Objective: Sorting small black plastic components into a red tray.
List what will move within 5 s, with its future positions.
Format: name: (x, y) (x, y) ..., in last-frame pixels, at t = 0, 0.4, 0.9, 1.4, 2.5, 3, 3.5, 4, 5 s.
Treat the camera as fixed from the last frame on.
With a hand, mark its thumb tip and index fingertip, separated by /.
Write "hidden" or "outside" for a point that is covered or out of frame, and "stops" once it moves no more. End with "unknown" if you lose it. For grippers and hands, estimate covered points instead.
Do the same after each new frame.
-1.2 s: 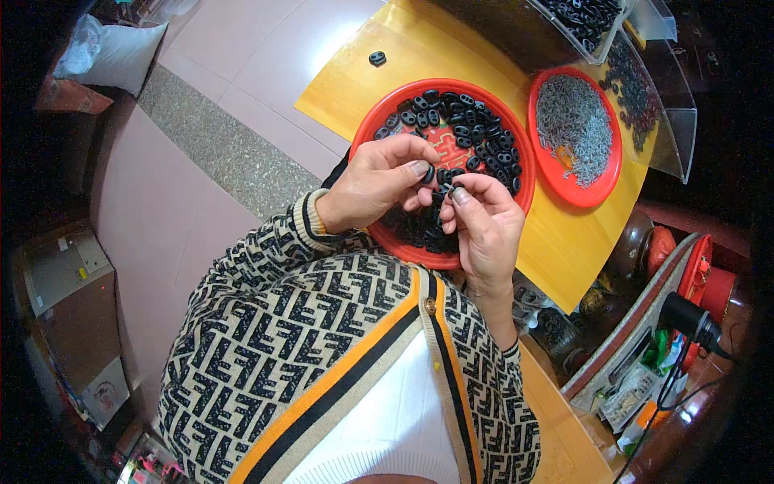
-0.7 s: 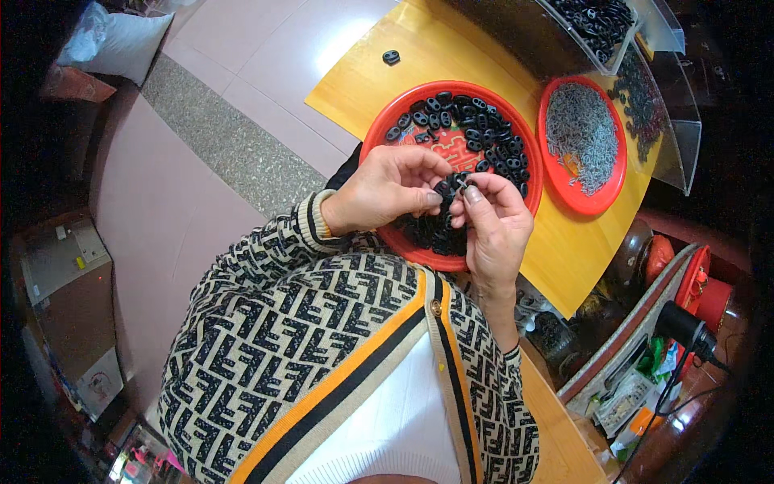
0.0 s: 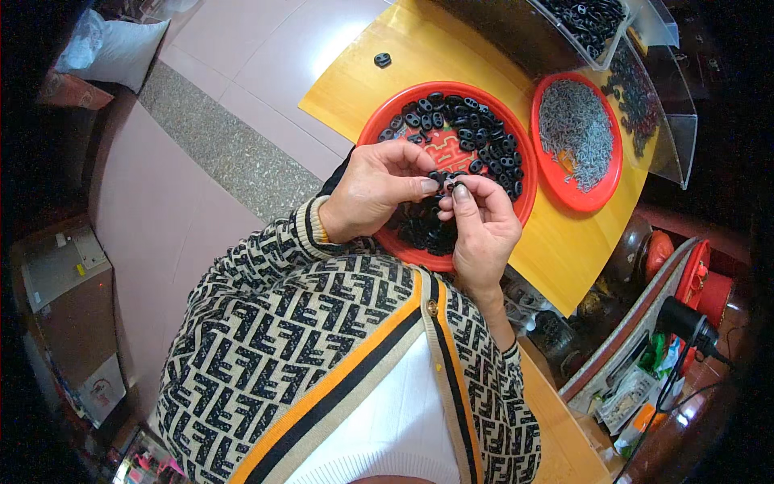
black oval plastic shell: (437, 179) (435, 181) (430, 188) (433, 193) (443, 205) (448, 215) (452, 205) (529, 158) hidden
small black plastic insert with springs: (451, 184) (448, 187) (443, 198) (443, 199) hidden hidden hidden hidden hidden
left hand: (432, 181)/(433, 166) (435, 186)/(443, 167) (430, 202)/(438, 175) (431, 209)/(439, 180) (438, 213)/(451, 190) (443, 231)/(455, 209) (446, 217)/(458, 196) (430, 204)/(444, 171) (428, 183)/(437, 161)
right hand: (460, 190)/(458, 180) (459, 188)/(457, 180) (452, 197)/(450, 192) (449, 199)/(448, 194) (458, 206)/(444, 194) (461, 214)/(448, 210) (471, 210)/(456, 204) (541, 170)/(534, 167) (558, 157)/(562, 160)

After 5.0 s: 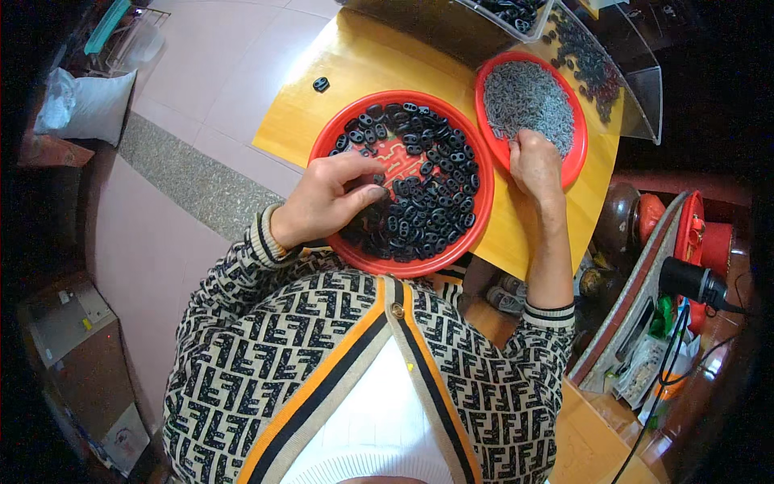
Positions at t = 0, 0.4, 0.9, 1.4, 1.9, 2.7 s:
left hand: (377, 194)/(382, 171) (425, 184)/(425, 182) (421, 178)/(426, 171) (433, 202)/(452, 202) (480, 128)/(488, 129) (503, 126)/(507, 121)
right hand: (516, 141)/(521, 143) (515, 140)/(517, 142) (496, 179)/(498, 180) (459, 202)/(443, 198) (423, 238)/(421, 235) (427, 237)/(424, 231)

